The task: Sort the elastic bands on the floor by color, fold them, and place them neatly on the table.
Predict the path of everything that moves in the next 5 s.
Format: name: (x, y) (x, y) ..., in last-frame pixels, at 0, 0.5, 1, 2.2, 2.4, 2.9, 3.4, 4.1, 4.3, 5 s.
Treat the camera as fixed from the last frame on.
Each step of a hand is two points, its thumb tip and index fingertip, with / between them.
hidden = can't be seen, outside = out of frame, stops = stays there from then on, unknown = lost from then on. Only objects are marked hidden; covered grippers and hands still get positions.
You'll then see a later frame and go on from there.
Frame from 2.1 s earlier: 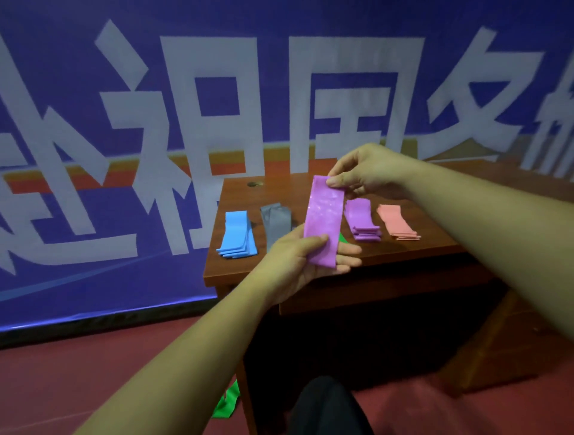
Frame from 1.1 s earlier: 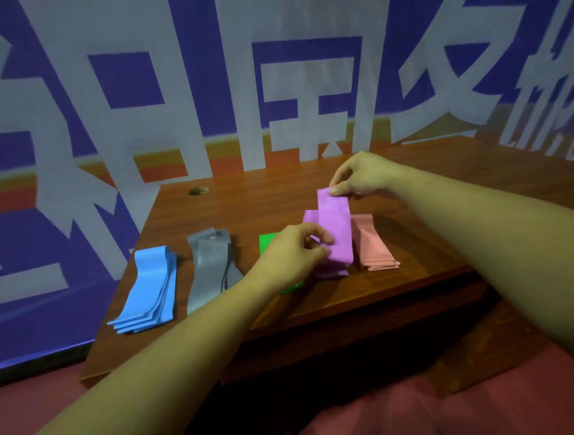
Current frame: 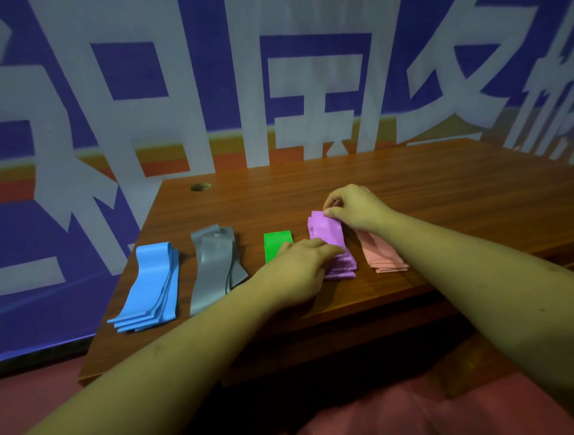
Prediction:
green elastic band: hidden hidden (172, 434) (172, 434) (172, 434) outside (116, 424) outside outside outside
left hand: (325, 260)/(345, 244) (292, 242)/(299, 232) outside outside (132, 434)/outside outside (94, 412)/(91, 417) outside outside outside
right hand: (325, 211)/(325, 211) (331, 192)/(329, 190) (66, 258)/(95, 237) (156, 422)/(164, 420) (171, 433)/(180, 427) outside (125, 432)/(119, 432) outside outside outside

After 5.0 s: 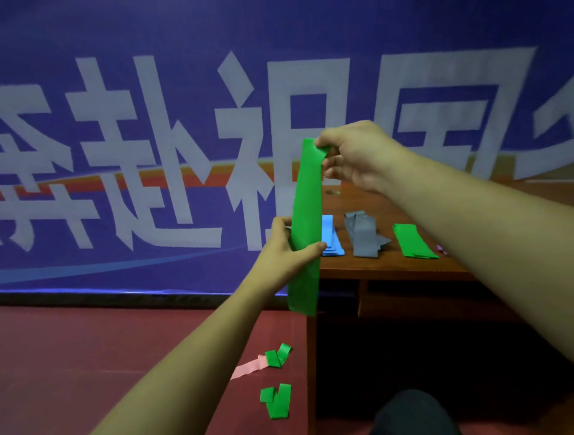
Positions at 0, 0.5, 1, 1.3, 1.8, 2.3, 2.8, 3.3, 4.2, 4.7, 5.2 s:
green elastic band: (307, 226) (336, 223) (316, 216) (295, 220) (295, 250) (317, 274) (345, 249) (411, 220) (413, 235) (412, 239) (412, 242)
left hand: (324, 243)/(303, 224) (351, 228)/(346, 226) (321, 222)/(330, 222) (287, 213)/(305, 210) (283, 214)/(311, 208) (324, 230)/(350, 236) (358, 238)/(370, 246) (403, 237)/(411, 238) (428, 248)/(421, 248) (425, 249)/(420, 250) (318, 222)/(315, 221)
right hand: (317, 146)/(322, 147) (351, 128)/(352, 128) (382, 143)/(380, 143) (363, 224)/(363, 224) (309, 296)/(302, 290) (324, 227)/(320, 224) (352, 201)/(350, 206) (422, 185)/(420, 188) (406, 219)/(407, 220) (401, 226)/(404, 226) (361, 196)/(362, 199)

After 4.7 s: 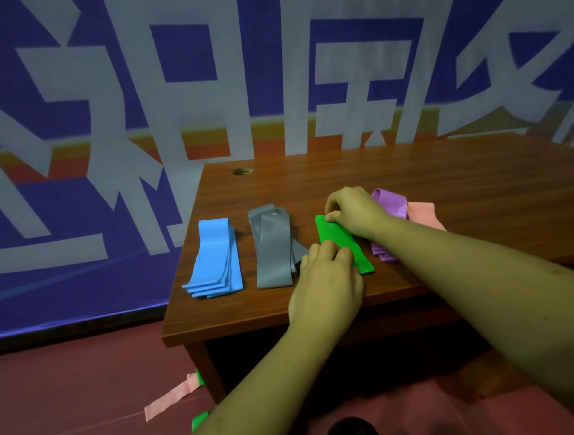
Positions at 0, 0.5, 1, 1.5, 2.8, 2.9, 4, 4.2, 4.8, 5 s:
green elastic band: (199, 421) (199, 421) (199, 421) (199, 421) (204, 424) (194, 418) outside outside outside outside
left hand: (356, 262)/(350, 261) (185, 251)/(181, 247) outside (76, 429)/outside (192, 424)/(193, 428) (180, 420)/(178, 420) outside outside outside outside/(4, 291)
right hand: (326, 218)/(328, 218) (255, 194)/(260, 196) (44, 326)/(63, 309) (161, 374)/(167, 373) (211, 428)/(208, 424) (204, 419)/(204, 417) (65, 354)/(74, 332) outside outside outside

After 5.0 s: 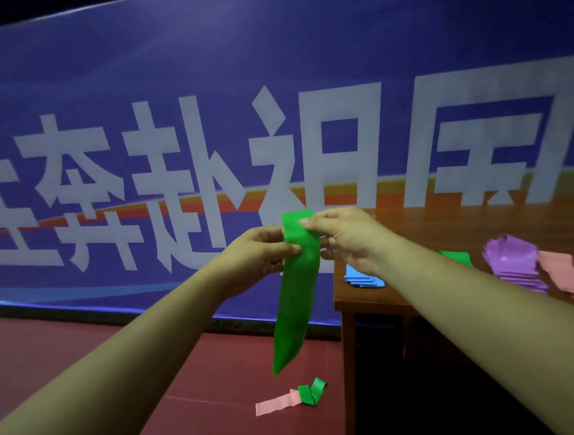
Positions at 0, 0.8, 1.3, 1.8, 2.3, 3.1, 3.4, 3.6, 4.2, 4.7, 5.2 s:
green elastic band: (297, 287) (351, 266) (378, 255) (388, 252) (375, 275) (370, 285) (393, 305) (395, 304) (446, 268) (477, 253) (480, 258)
left hand: (297, 252)/(307, 241) (365, 270)/(380, 265) (399, 258)/(419, 267) (369, 228)/(402, 244) (347, 223)/(379, 230) (368, 218)/(386, 228) (393, 223)/(439, 245) (397, 226)/(434, 244) (464, 272)/(474, 281) (477, 266)/(491, 266) (486, 280)/(479, 260)
right hand: (298, 221)/(301, 229) (350, 174)/(349, 176) (388, 171)/(395, 170) (432, 196)/(434, 198) (384, 305)/(388, 305) (395, 303)/(400, 296) (399, 255)/(391, 254) (404, 258)/(405, 262) (456, 223)/(455, 217) (491, 212)/(487, 206) (476, 227)/(475, 220)

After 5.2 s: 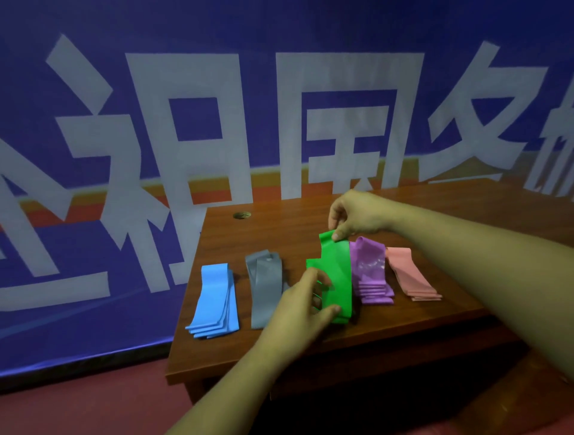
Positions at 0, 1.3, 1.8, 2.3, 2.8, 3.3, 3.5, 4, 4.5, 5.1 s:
green elastic band: (336, 276) (327, 284) stops
pink elastic band: outside outside outside outside outside outside outside outside (117, 409) outside
left hand: (340, 306)/(333, 285) (334, 311)/(336, 308) (268, 284)/(271, 279) (11, 395)/(6, 394) outside outside outside outside (86, 403)/(81, 406) outside
right hand: (332, 239)/(331, 231) (317, 263)/(315, 254) (292, 235)/(298, 233) (89, 333)/(102, 328) (121, 399)/(125, 401) (157, 425)/(162, 422) (165, 433)/(167, 425) outside (129, 421)/(128, 421) (10, 364)/(15, 353)

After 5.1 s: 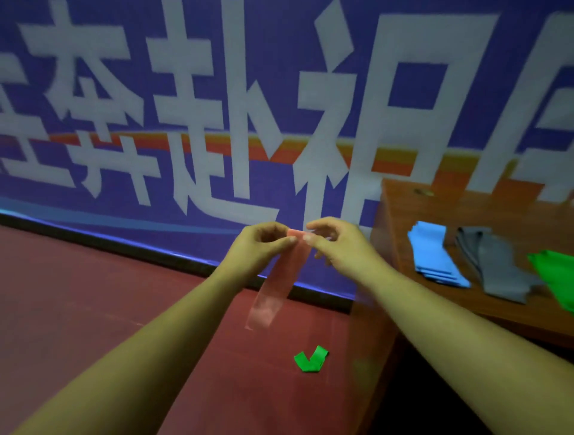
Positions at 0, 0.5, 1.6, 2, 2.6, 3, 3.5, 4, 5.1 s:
pink elastic band: (279, 280) (369, 277) (367, 236) (359, 254) (362, 270) (407, 300) (490, 252) outside outside
left hand: (295, 239)/(293, 241) (380, 252)/(380, 246) (377, 172)/(374, 172) (354, 181)/(380, 193) (389, 195)/(395, 202) (472, 209)/(474, 230) (521, 261)/(527, 263) outside outside
right hand: (304, 236)/(304, 231) (370, 171)/(367, 173) (413, 253)/(407, 238) (381, 291)/(386, 292) (394, 299)/(403, 290) (434, 245)/(443, 245) (531, 196)/(529, 196) outside outside

